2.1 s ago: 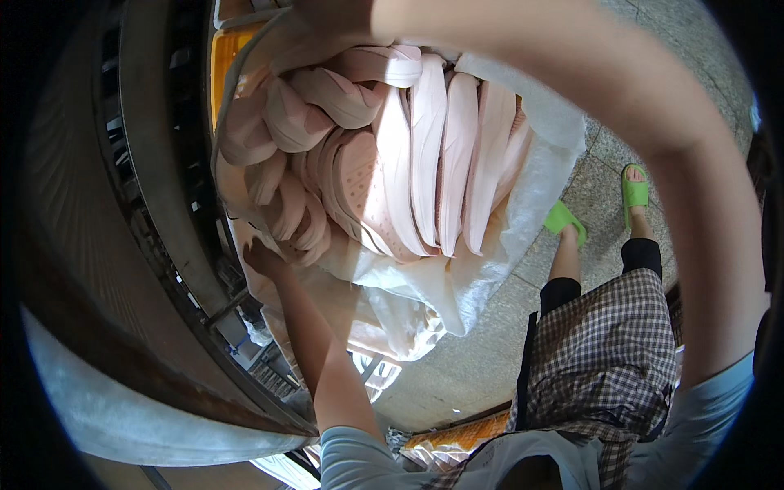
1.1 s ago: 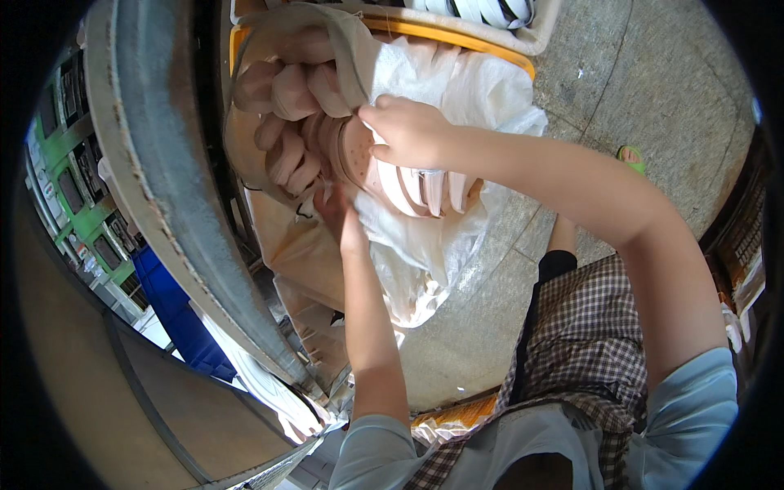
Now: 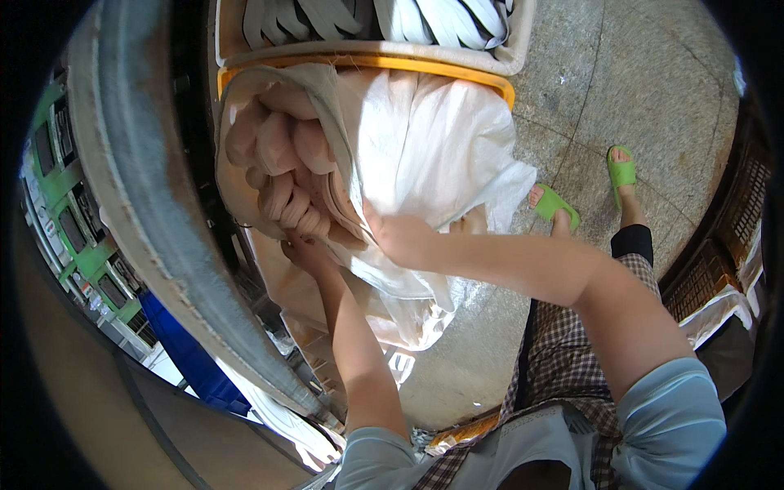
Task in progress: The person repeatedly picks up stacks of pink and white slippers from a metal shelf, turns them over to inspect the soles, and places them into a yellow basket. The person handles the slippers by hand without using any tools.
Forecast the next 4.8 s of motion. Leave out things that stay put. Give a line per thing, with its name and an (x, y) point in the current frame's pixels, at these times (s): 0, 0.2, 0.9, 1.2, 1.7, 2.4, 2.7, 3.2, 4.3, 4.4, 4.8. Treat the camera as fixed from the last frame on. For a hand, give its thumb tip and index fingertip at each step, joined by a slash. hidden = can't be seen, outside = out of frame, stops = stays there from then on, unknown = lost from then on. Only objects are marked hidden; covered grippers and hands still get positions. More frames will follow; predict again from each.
left hand: (298, 228)/(296, 227) (339, 258)/(321, 261) (358, 295)/(363, 286) (567, 301)/(565, 253) (89, 104)/(91, 120) (108, 111)/(113, 97) unknown
right hand: (380, 239)/(369, 199) (410, 257)/(394, 235) (698, 234)/(696, 226) (753, 214)/(750, 207) unknown

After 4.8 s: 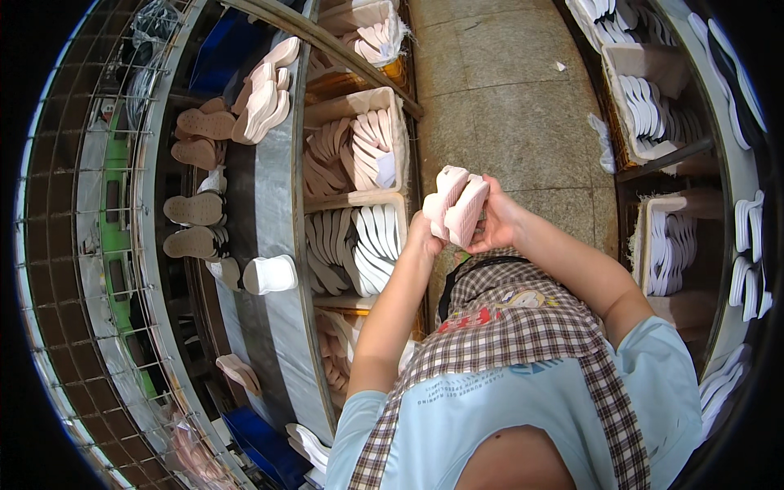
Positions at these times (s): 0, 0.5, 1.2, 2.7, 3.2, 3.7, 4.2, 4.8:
pair of pink soles: (456, 206) (422, 189) (392, 191) (276, 309) (279, 390) (268, 377) stops
pair of pink soles: (239, 372) (239, 372) (239, 372) (239, 372) (239, 372) (245, 375) (251, 377) (245, 344)
left hand: (440, 184)/(457, 187) (405, 182)/(402, 160) (378, 182)/(401, 168) (278, 318)/(282, 280) (277, 389)/(269, 383) (274, 381)/(274, 379) (259, 384)/(258, 384) (271, 398)/(263, 373)
right hand: (482, 173)/(454, 202) (451, 190)/(435, 169) (451, 187)/(424, 168) (356, 298)/(348, 278) (365, 358)/(362, 353) (361, 369)/(358, 363) (379, 362)/(376, 356) (307, 336)/(306, 307)

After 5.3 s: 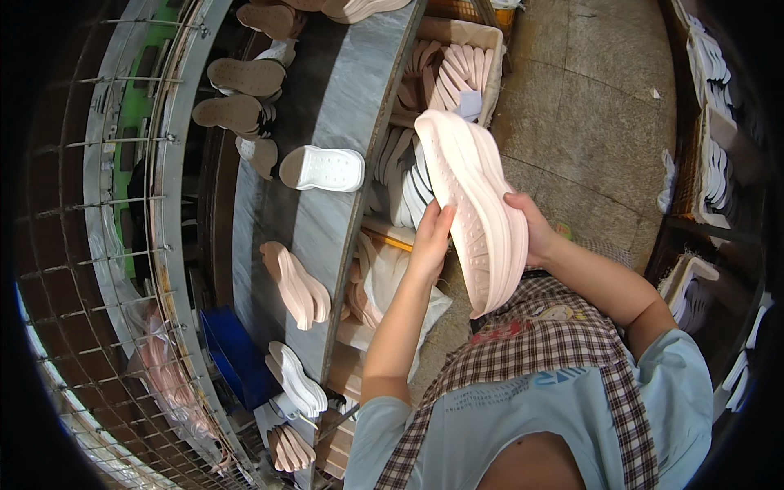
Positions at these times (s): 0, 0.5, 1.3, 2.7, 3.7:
pair of pink soles: (475, 208) (505, 224) (474, 189) (415, 212) (382, 228)
left hand: (451, 205)/(450, 193) (482, 212)/(496, 210) (466, 196)/(447, 174) (413, 213)/(418, 171) (369, 235)/(407, 183)
right hand: (506, 193)/(476, 183) (530, 185)/(505, 214) (509, 199)/(493, 179) (574, 150)/(530, 144) (518, 212)/(496, 222)

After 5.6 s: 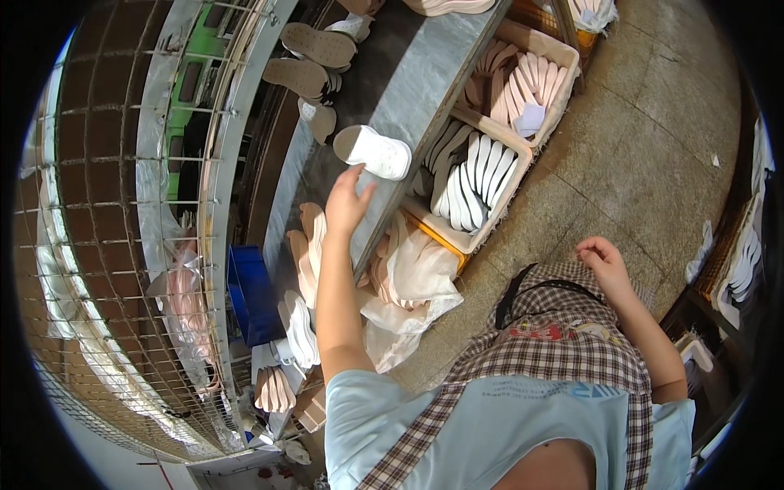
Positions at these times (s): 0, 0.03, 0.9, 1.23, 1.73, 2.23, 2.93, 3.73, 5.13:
stack of white-and-black soles: (300, 77) (300, 77) (303, 79) (312, 82) (463, 67) (582, 50) (635, 140) (634, 172) (622, 59)
left hand: (371, 190)/(360, 168) (369, 182)/(355, 162) (312, 96)/(315, 99) (323, 108)/(332, 111) (467, 214)/(464, 186) (501, 65)/(516, 67) (583, 98)/(605, 119) (589, 132)/(615, 147) (556, 61)/(565, 60)
right hand: (580, 252)/(576, 251) (585, 250)/(582, 248) (557, 162)/(554, 162) (522, 135)/(519, 133) (502, 93)/(491, 96) (627, 102)/(622, 80) (665, 141)/(636, 158) (661, 170)/(636, 189) (671, 157)/(662, 99)

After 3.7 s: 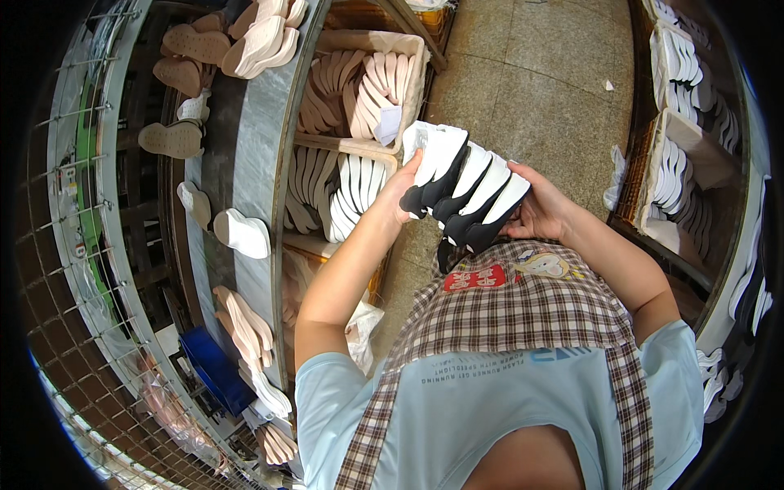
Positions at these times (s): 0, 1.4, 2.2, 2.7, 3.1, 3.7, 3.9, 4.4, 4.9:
stack of white-and-black soles: (463, 190) (390, 99) (409, 112) (428, 106) (427, 99) (450, 95) (445, 93) (451, 136) (414, 132)
left hand: (422, 146)/(455, 150) (346, 110)/(363, 96) (362, 140)/(367, 122) (370, 143)/(371, 125) (374, 138)/(373, 118) (401, 141)/(392, 116) (402, 143)/(389, 116) (423, 167)/(406, 135) (400, 157)/(385, 123)
right hand: (510, 161)/(486, 188) (488, 179)/(487, 90) (497, 164)/(483, 88) (499, 160)/(482, 93) (497, 157)/(477, 88) (500, 147)/(486, 88) (500, 148)/(488, 91) (502, 74)/(486, 22) (503, 149)/(480, 81)

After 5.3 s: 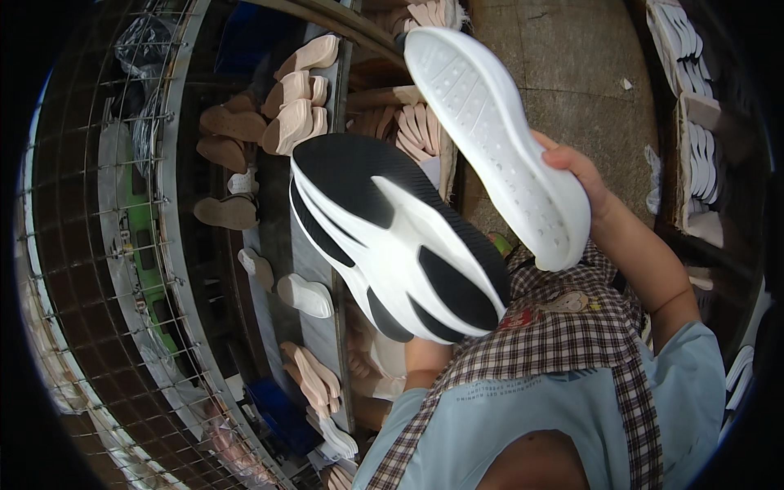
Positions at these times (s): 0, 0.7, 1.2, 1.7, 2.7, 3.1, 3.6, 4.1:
stack of white-and-black soles: (410, 233) (437, 223) (449, 229) (461, 217) (500, 233) (463, 271) (400, 280) (416, 277)
left hand: (418, 236)/(433, 190) (373, 238)/(418, 193) (371, 238)/(428, 201) (395, 227)/(434, 189) (438, 225)/(434, 196) (454, 258)/(470, 247) (382, 285)/(363, 288) (394, 280)/(391, 271)
right hand: (541, 158)/(490, 136) (530, 212)/(491, 184) (555, 193)/(513, 176) (543, 198)/(506, 188) (517, 222)/(507, 190) (487, 252)/(492, 219) (416, 288)/(426, 265) (448, 297)/(444, 293)

